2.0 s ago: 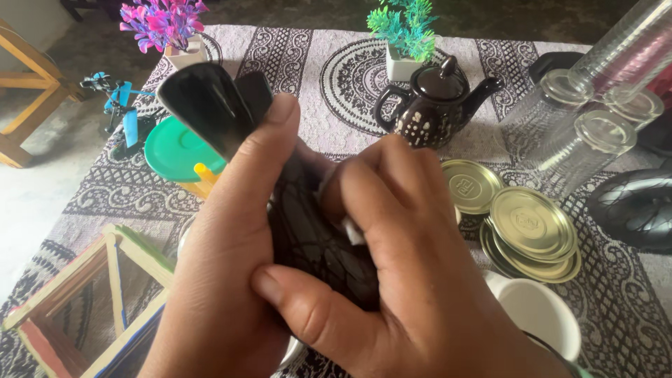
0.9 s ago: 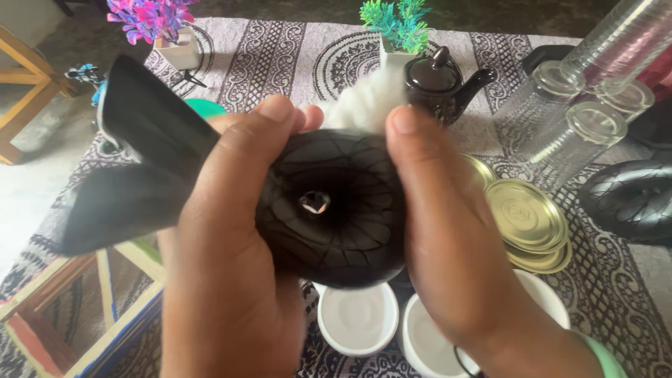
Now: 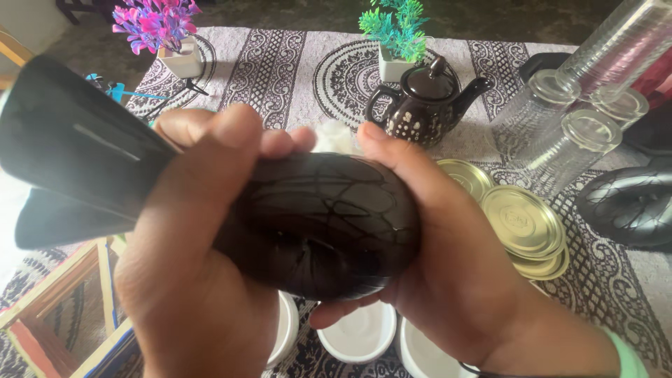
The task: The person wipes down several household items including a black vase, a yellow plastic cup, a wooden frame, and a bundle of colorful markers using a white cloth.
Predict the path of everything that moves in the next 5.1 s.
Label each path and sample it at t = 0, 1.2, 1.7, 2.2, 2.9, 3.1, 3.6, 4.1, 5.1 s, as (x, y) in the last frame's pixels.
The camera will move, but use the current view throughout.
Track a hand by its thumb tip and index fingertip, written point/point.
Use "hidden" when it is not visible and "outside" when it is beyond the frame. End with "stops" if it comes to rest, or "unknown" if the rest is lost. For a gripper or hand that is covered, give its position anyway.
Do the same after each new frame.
black double-necked vase: (247, 205) (299, 194) (317, 196) (279, 179) (284, 192) (278, 175) (289, 160) hidden outside
white cloth: (334, 139) (397, 121) (381, 137) (385, 139) (390, 133) (368, 165) (377, 171) (390, 155) (337, 98)
left hand: (224, 124)/(231, 145) (326, 220)/(315, 135) (272, 149)/(275, 148) (296, 131)/(280, 145) (367, 167)/(350, 175) (335, 172)/(311, 173) (367, 166)/(274, 125) (337, 102)/outside (289, 126)/(261, 80)
right hand: (386, 129)/(294, 178) (421, 140)/(354, 155) (388, 174)/(346, 170) (394, 153)/(358, 158) (387, 147)/(357, 160) (360, 239)/(344, 190) (334, 253)/(348, 230) (346, 197)/(337, 175) (310, 120)/(300, 103)

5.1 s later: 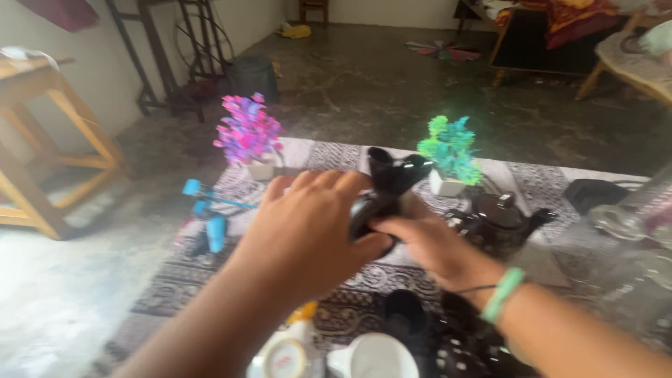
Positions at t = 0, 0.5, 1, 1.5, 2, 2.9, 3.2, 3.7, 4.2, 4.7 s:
black double-necked vase: (383, 200) (372, 208) (356, 213) stops
white cloth: (407, 206) (395, 206) (384, 206) (447, 244) (357, 241) (264, 263) (239, 302) (292, 302) (334, 276) (255, 303)
yellow plastic cup with straw: (302, 312) (302, 312) (302, 312) (318, 289) (291, 335) outside (243, 372) outside (285, 333) (244, 365)
green cup lid: (268, 246) (268, 246) (268, 246) (302, 240) (206, 275) (205, 292) (232, 275) (249, 265) (249, 239) (229, 281)
left hand: (384, 239)/(358, 196) (373, 237)/(346, 207) (349, 241)/(313, 226) (336, 294)/(305, 213) (267, 310)/(181, 237) (183, 342)/(202, 295) (221, 314)/(220, 284) (226, 317)/(256, 264) (195, 302)/(254, 263) outside/(219, 295)
right hand: (382, 223)/(370, 205) (356, 228)/(345, 203) (380, 221)/(365, 203) (434, 259)/(418, 233) (347, 266)/(346, 235) (275, 276)/(283, 273) (259, 335)/(262, 295) (273, 337)/(290, 288) (328, 298)/(319, 278) outside/(289, 284)

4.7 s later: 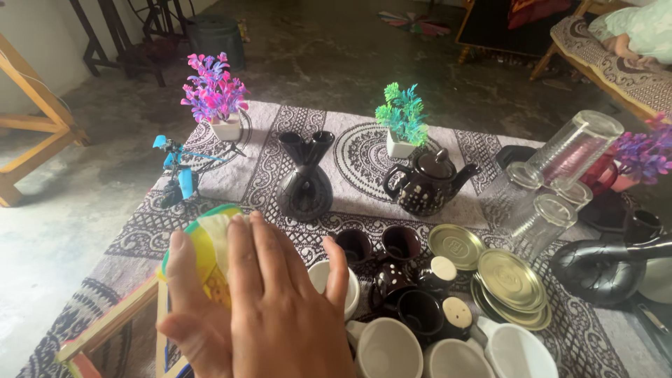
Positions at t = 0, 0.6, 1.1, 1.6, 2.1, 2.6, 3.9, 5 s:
white cloth: (218, 231) (270, 191) (259, 215) (292, 228) (323, 240) (276, 243) hidden (324, 336)
yellow plastic cup with straw: (210, 268) (232, 262) (262, 256) (308, 282) (299, 272) (272, 272) (275, 282) (299, 248)
green cup lid: (197, 225) (211, 197) (234, 226) (276, 218) (280, 221) (252, 209) (227, 246) (251, 212)
left hand: (145, 316)/(189, 229) (151, 238)/(240, 213) (229, 230)/(253, 218) (246, 246)/(284, 197) (249, 239)/(317, 233) (204, 248)/(281, 223) (184, 249)/(253, 198) (164, 218)/(249, 187)
right hand: (174, 316)/(246, 221) (244, 228)/(248, 202) (253, 275)/(280, 198) (350, 239)/(291, 245) (303, 280)/(331, 208) (240, 307)/(300, 209) (255, 347)/(268, 257) (324, 293)/(300, 287)

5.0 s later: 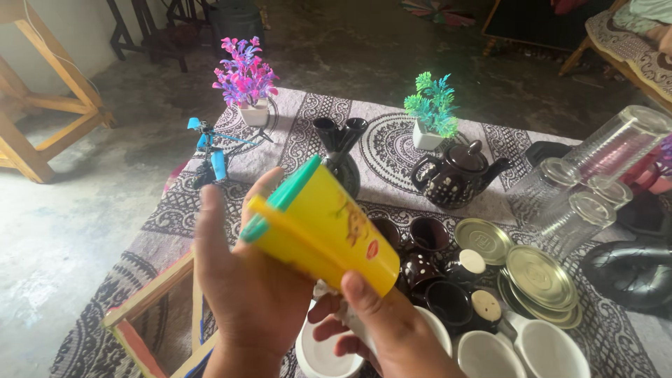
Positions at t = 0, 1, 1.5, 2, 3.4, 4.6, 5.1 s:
white cloth: (352, 320) (408, 160) (342, 162) (315, 138) (293, 187) (321, 170) (279, 254)
yellow plastic cup with straw: (328, 233) (287, 216) (285, 203) (286, 210) (296, 260) (263, 203) (246, 211)
green cup lid: (284, 195) (285, 164) (317, 160) (314, 160) (307, 209) (322, 223) (322, 223)
left hand: (204, 196)/(283, 170) (329, 214)/(255, 184) (319, 237)/(282, 178) (307, 233)/(283, 192) (323, 284)/(321, 216) (273, 235)/(239, 163) (195, 175)/(212, 171)
right hand: (354, 277)/(325, 272) (375, 168)/(404, 150) (325, 184)/(341, 183) (325, 181)/(309, 139) (327, 184)/(318, 211) (306, 194)/(283, 223) (244, 281)/(246, 223)

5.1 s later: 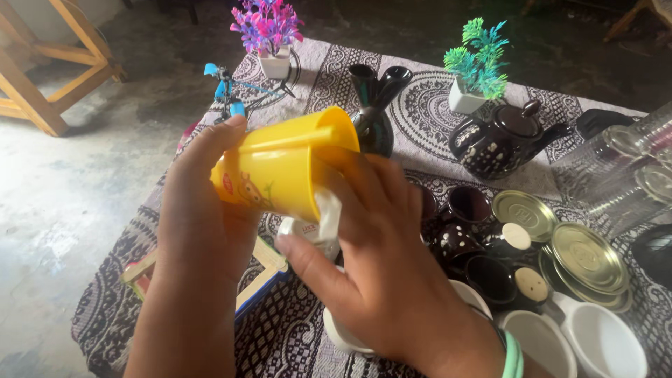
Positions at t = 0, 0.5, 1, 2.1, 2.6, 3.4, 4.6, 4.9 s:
white cloth: (327, 215) (295, 262) hidden hidden hidden hidden hidden hidden
yellow plastic cup with straw: (281, 168) (299, 203) (325, 222) (339, 215) (358, 202) (361, 206) (327, 216) (333, 238)
left hand: (227, 123)/(244, 122) (239, 130)/(249, 136) (276, 129)/(267, 116) (310, 129)/(309, 124) (302, 113)/(317, 120) (319, 123)/(329, 121) (270, 116)/(286, 127) (301, 132)/(300, 136)
right hand: (287, 243)/(289, 177) (299, 287)/(284, 228) (353, 357)/(313, 230) (286, 309)/(264, 217) (346, 214)/(323, 193) (383, 230)/(338, 195) (305, 281)/(303, 235) (302, 297)/(300, 226)

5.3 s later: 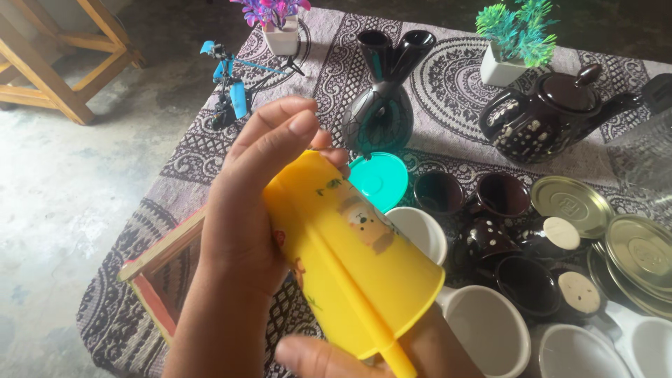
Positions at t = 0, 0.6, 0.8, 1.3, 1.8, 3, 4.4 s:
yellow plastic cup with straw: (346, 252) (335, 236) (335, 232) (360, 239) (357, 239) (370, 231) (396, 209)
left hand: (299, 124)/(306, 113) (255, 131)/(279, 131) (251, 125)/(280, 123) (292, 134)/(297, 105) (267, 132)/(314, 135) (303, 135)/(311, 122) (316, 138)/(339, 120)
right hand: (304, 336)/(318, 221) (320, 335)/(304, 218) (341, 341)/(309, 209) (393, 269)/(328, 220) (331, 336)/(324, 275) (359, 290)/(335, 231) (360, 287)/(345, 227)

